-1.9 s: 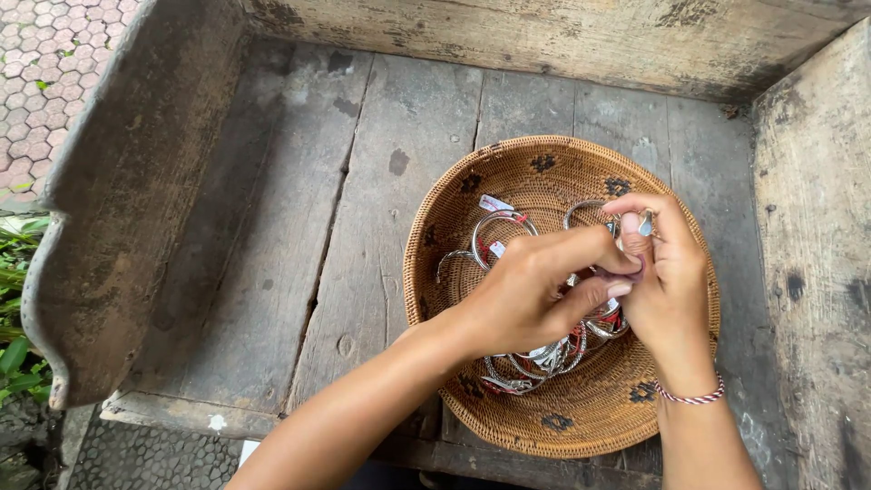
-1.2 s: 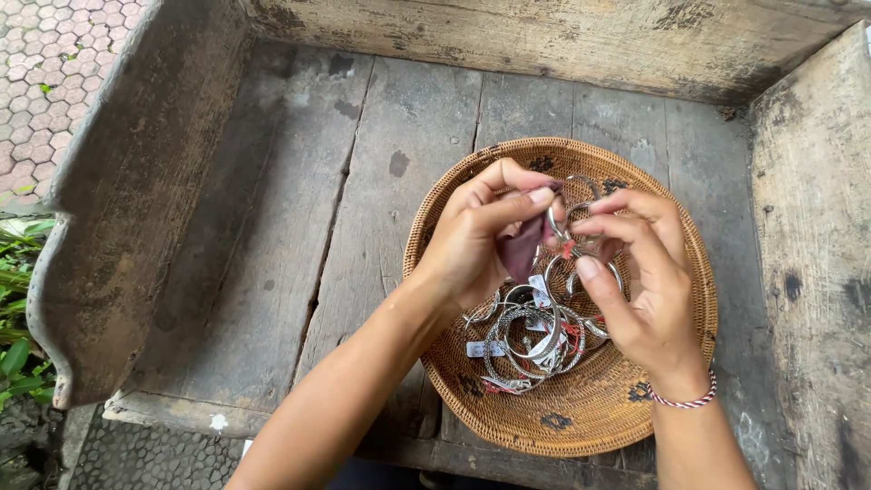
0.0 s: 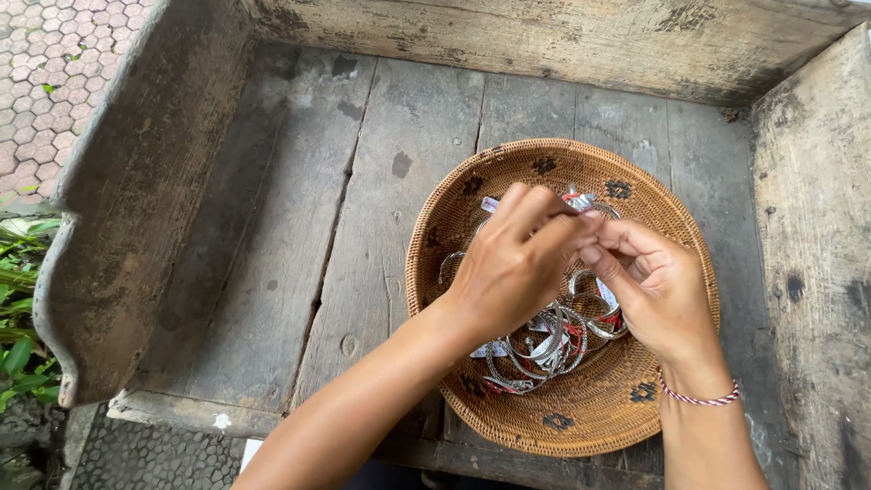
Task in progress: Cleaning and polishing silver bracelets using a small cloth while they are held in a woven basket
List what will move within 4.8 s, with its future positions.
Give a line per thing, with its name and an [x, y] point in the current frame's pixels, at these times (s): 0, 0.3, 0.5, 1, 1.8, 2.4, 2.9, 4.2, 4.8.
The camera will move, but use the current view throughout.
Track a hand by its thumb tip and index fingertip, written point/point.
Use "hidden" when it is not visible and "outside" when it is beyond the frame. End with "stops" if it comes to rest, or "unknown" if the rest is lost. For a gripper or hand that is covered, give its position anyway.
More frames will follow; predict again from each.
silver cuff bracelet with red tag string: [581, 208] [588, 205] [586, 230] [583, 232] [582, 232] [599, 220] [586, 239] [599, 239] [583, 250]
small purple polishing cloth: [572, 214] [597, 219] hidden hidden hidden hidden hidden [571, 221] [569, 225]
left hand: [571, 229]/[590, 216] [584, 247]/[609, 223] [587, 237]/[595, 206] [573, 225]/[589, 197] [578, 227]/[582, 197] [582, 247]/[599, 213] [593, 248]/[592, 207] [574, 224]/[594, 203] [571, 223]/[581, 217]
right hand: [581, 254]/[578, 228] [592, 249]/[592, 225] [584, 255]/[591, 249] [584, 256]/[588, 246] [584, 259]/[589, 241] [588, 259]/[600, 252] [584, 265]/[594, 242] [609, 255]/[605, 225] [626, 235]/[638, 229]

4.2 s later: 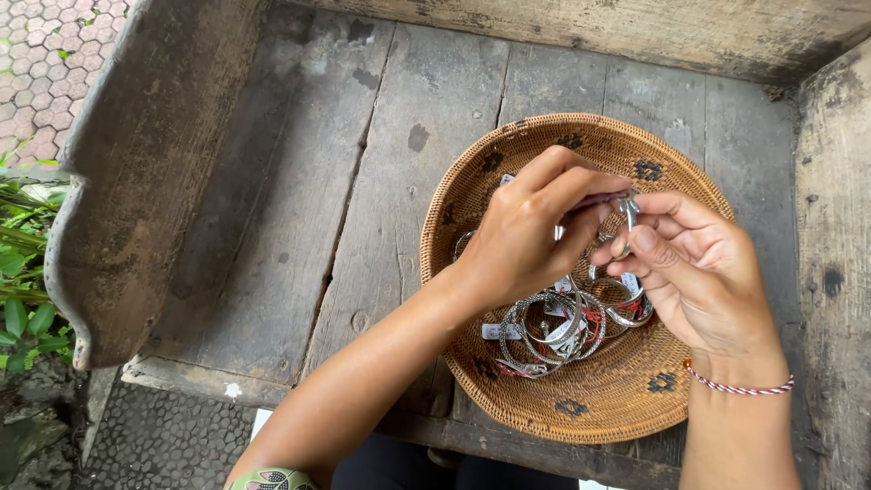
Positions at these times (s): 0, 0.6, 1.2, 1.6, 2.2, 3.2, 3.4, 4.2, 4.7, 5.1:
silver cuff bracelet with red tag string: [626, 220] [610, 231] [612, 232] [590, 245] [594, 247] [588, 254] [593, 254] [598, 242] [630, 227] [644, 217]
small purple polishing cloth: [599, 200] [596, 204] [593, 208] [577, 213] [586, 214] [592, 223] [591, 229] [592, 212] [607, 224] [617, 210]
left hand: [601, 204]/[625, 181] [599, 201]/[610, 196] [582, 236]/[636, 182] [583, 211]/[600, 205] [583, 216]/[609, 207] [580, 234]/[599, 231] [598, 225]/[589, 228] [605, 213]/[610, 205] [582, 203]/[609, 198] [603, 227]/[622, 223]
right hand: [636, 238]/[632, 206] [656, 217]/[670, 211] [612, 228]/[599, 219] [602, 233]/[590, 233] [604, 237]/[594, 237] [601, 249]/[601, 260] [610, 245]/[604, 264] [609, 242]/[601, 260] [620, 237]/[608, 270] [641, 233]/[627, 254]

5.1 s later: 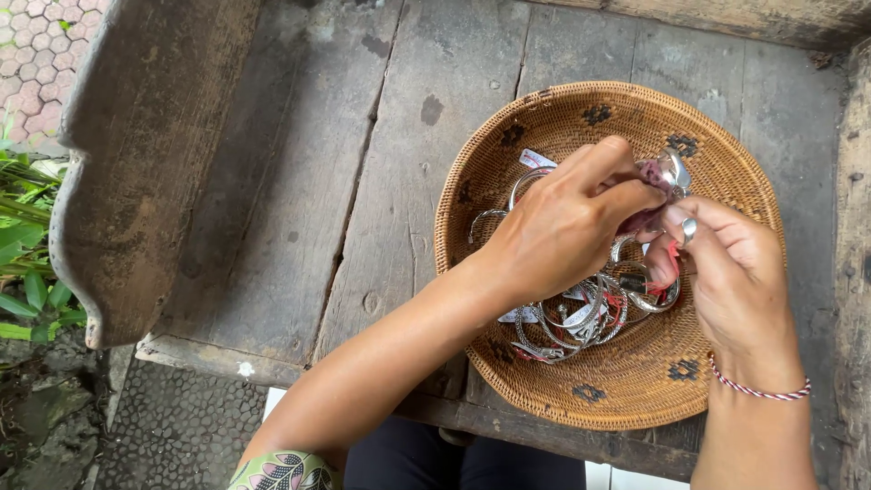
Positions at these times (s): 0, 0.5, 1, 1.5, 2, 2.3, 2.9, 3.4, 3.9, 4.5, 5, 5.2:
silver cuff bracelet with red tag string: [676, 195] [693, 197] [697, 190] [698, 181] [694, 204] [690, 201] [691, 204] [691, 204] [693, 205] [687, 199] [704, 196] [699, 193]
small purple polishing cloth: [648, 188] [662, 181] [664, 191] [665, 182] [689, 231] [687, 228] [690, 228] [677, 215] [686, 226] [679, 222] [677, 210] [676, 218]
left hand: [632, 206]/[653, 202] [636, 203]/[675, 183] [634, 210]/[676, 190] [639, 207]/[658, 200] [665, 252]/[692, 240] [653, 228]/[677, 248] [654, 240]/[684, 247] [637, 226]/[661, 218] [631, 230]/[677, 243] [646, 231]/[670, 223] [646, 228]/[684, 202] [642, 231]/[671, 232]
right hand: [670, 212]/[654, 234] [669, 214]/[676, 254] [676, 214]/[659, 232] [804, 205]/[670, 155] [718, 255]/[689, 182] [685, 258]/[689, 169] [706, 251]/[685, 178] [701, 248]/[681, 174] [708, 245]/[687, 180] [682, 248]/[690, 169] [672, 256]/[713, 155] [669, 255]/[715, 149]

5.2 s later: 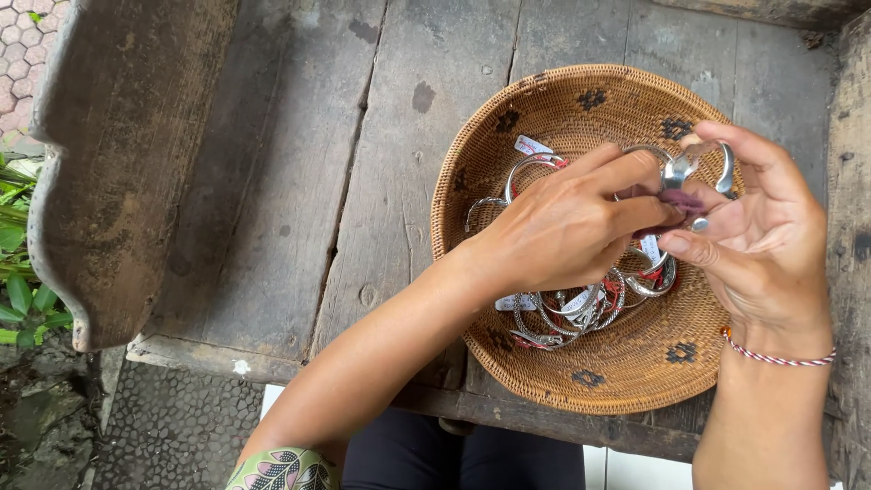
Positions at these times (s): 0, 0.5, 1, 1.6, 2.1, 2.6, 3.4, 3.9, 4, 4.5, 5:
silver cuff bracelet with red tag string: [694, 177] [696, 172] [692, 168] [675, 181] [661, 187] [667, 189] [608, 230] [612, 232] [615, 229] [613, 223] [619, 248]
small purple polishing cloth: [672, 203] [679, 197] [669, 188] [688, 192] [635, 225] [640, 203] [630, 190] [632, 205] [622, 183] [615, 175] [628, 217]
left hand: [638, 217]/[667, 218] [648, 221]/[673, 211] [645, 209]/[668, 196] [671, 213]/[694, 207] [658, 205]/[646, 203] [672, 219]/[657, 187] [666, 194]/[634, 177] [670, 209]/[643, 187] [662, 190]/[636, 174] [654, 176]/[626, 163] [666, 200]/[623, 204]
right hand: [665, 241]/[710, 132] [669, 239]/[711, 132] [652, 247]/[703, 122] [632, 236]/[675, 145] [620, 241]/[658, 149] [630, 246]/[665, 148] [602, 266]/[635, 160] [611, 261]/[651, 151] [600, 270]/[618, 181] [611, 267]/[651, 149] [635, 237]/[611, 229]

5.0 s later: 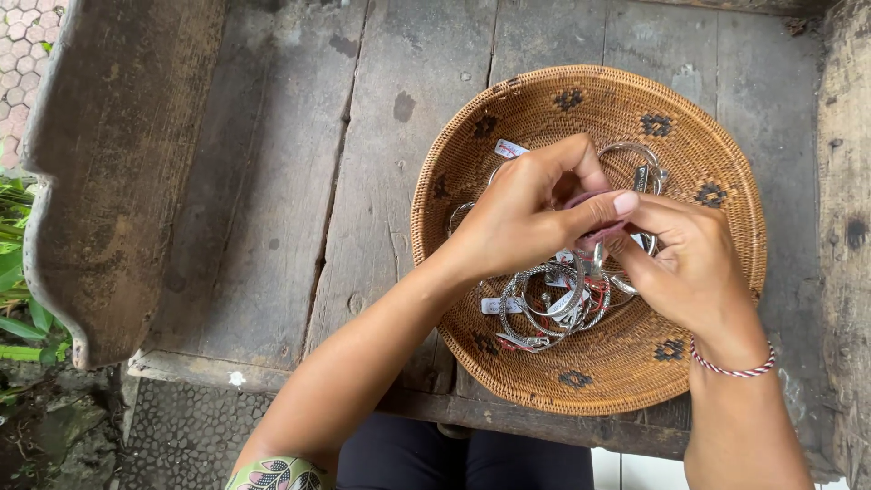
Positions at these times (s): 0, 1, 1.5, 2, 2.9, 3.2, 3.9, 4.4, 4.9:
silver cuff bracelet with red tag string: [600, 248] [638, 216] [645, 195] [636, 190] [651, 183] [669, 208] [633, 189] [625, 199] [651, 173]
small purple polishing cloth: [596, 218] [585, 187] [601, 195] [630, 209] [639, 206] [644, 231] [595, 178] [580, 171] [661, 194]
left hand: [632, 200]/[591, 205] [614, 170]/[593, 177] [597, 197]/[629, 173] [603, 216]/[624, 213] [626, 223]/[628, 234] [640, 231]/[653, 228] [624, 193]/[613, 188] [622, 179]/[600, 188] [629, 203]/[656, 184]
right hand: [616, 236]/[591, 229] [605, 225]/[612, 177] [656, 221]/[621, 153] [604, 255]/[620, 158] [645, 219]/[634, 161] [706, 192]/[630, 180] [655, 200]/[648, 141] [604, 243]/[628, 146] [623, 220]/[642, 138]

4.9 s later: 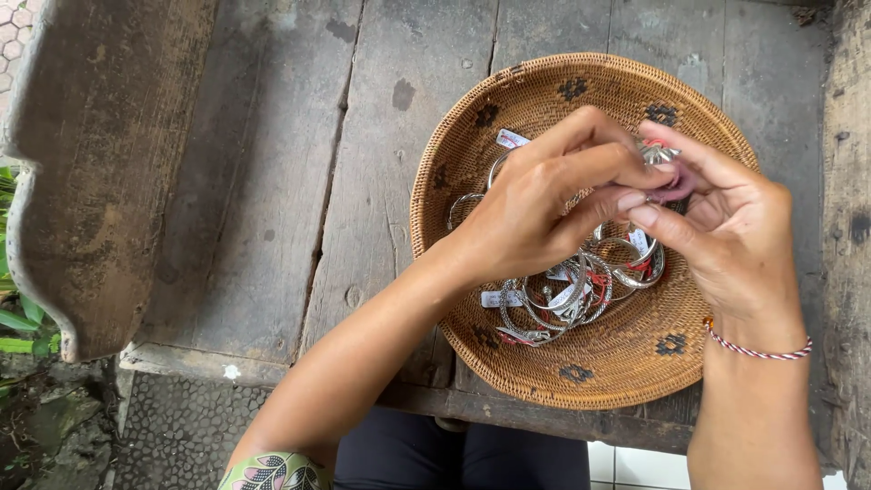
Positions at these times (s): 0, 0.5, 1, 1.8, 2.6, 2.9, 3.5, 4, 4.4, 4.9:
silver cuff bracelet with red tag string: [657, 163] [629, 195] [645, 188] [635, 198] [640, 196] [646, 191] [637, 205] [662, 167] [660, 161] [673, 203]
small purple polishing cloth: [670, 184] [644, 163] [660, 178] [648, 169] [657, 171] [662, 178] [661, 173] [678, 210] stops
left hand: [637, 194]/[665, 174] [619, 168]/[640, 153] [626, 184]/[652, 168] [614, 170]/[637, 159] [616, 181]/[651, 163] [607, 182]/[656, 167] [629, 185]/[652, 158] [628, 199]/[672, 196] [632, 194]/[672, 196] [643, 203]/[672, 202]
right hand: [628, 212]/[648, 128] [618, 230]/[639, 142] [630, 214]/[643, 140] [626, 226]/[636, 151] [630, 220]/[644, 144] [632, 215]/[645, 142] [616, 252]/[636, 138] [630, 224]/[666, 115] [634, 238]/[646, 129] [639, 196]/[656, 173]

